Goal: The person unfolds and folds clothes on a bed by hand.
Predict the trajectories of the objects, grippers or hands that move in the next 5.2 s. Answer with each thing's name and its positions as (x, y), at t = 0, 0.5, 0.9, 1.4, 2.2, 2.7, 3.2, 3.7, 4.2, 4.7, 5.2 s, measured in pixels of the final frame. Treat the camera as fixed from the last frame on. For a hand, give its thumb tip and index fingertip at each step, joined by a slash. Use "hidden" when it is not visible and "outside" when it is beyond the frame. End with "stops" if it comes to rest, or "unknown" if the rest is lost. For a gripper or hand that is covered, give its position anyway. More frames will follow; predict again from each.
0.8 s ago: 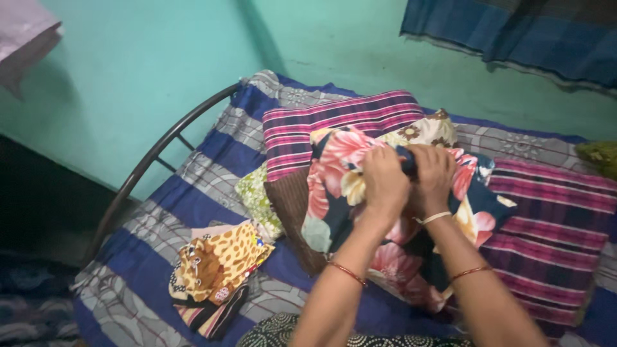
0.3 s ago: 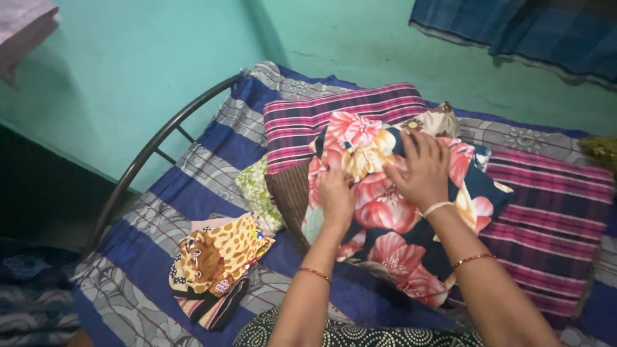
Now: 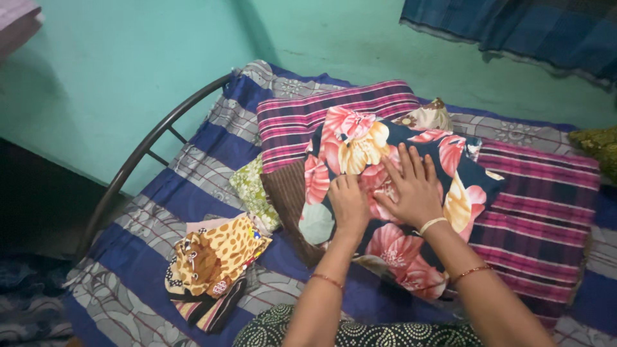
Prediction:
navy floral pillowcase: (390, 198) (390, 197) (394, 194) (390, 196) (384, 195) (355, 93) (355, 133) (350, 138) (350, 136) (342, 129) (367, 142)
pink and navy striped pillow: (530, 222) (530, 222) (530, 222) (530, 222) (532, 245) (581, 153) (482, 179) (484, 174) (466, 186) (477, 196) (486, 204)
left hand: (364, 187)/(356, 179) (384, 191)/(378, 192) (359, 123)/(352, 116) (410, 146)/(395, 130) (475, 175)/(466, 160) (434, 187)/(444, 156) (389, 214)/(367, 196) (395, 211)/(390, 205) (390, 172)/(384, 156) (433, 97)/(437, 96) (427, 190)/(417, 170)
right hand: (375, 196)/(384, 156) (385, 199)/(391, 162) (374, 200)/(380, 166) (406, 191)/(407, 176) (482, 204)/(510, 167) (500, 179)/(517, 181) (403, 234)/(401, 218) (406, 184)/(405, 168) (431, 140)/(461, 103) (442, 156)/(459, 131) (452, 141)/(471, 118)

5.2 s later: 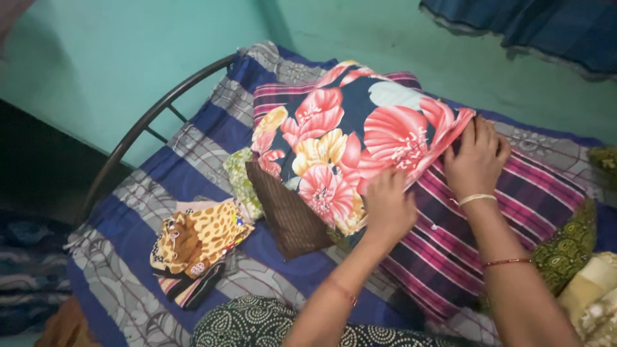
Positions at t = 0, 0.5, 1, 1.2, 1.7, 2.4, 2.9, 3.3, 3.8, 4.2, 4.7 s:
navy floral pillowcase: (352, 140) (353, 126) (351, 122) (355, 124) (354, 113) (368, 126) (370, 124) (371, 120) (359, 131) (360, 129) (359, 137)
pink and navy striped pillow: (472, 217) (465, 195) (470, 188) (458, 199) (410, 210) (408, 240) (405, 221) (403, 211) (427, 206) (426, 210) (441, 209)
left hand: (410, 195)/(401, 174) (340, 206)/(339, 207) (374, 198)/(356, 194) (358, 208)/(342, 193) (360, 155)/(368, 137) (448, 185)/(451, 176) (304, 194)/(299, 188) (309, 182)/(313, 179) (334, 202)/(339, 205) (332, 202)/(333, 204) (358, 246)/(352, 227)
right hand: (445, 146)/(469, 122) (383, 261)/(370, 219) (384, 224)/(377, 208) (389, 206)/(390, 187) (419, 191)/(459, 153) (446, 186)/(460, 169) (338, 230)/(334, 212) (326, 236)/(320, 198) (354, 219)/(347, 200) (346, 226)/(347, 203) (382, 205)/(382, 197)

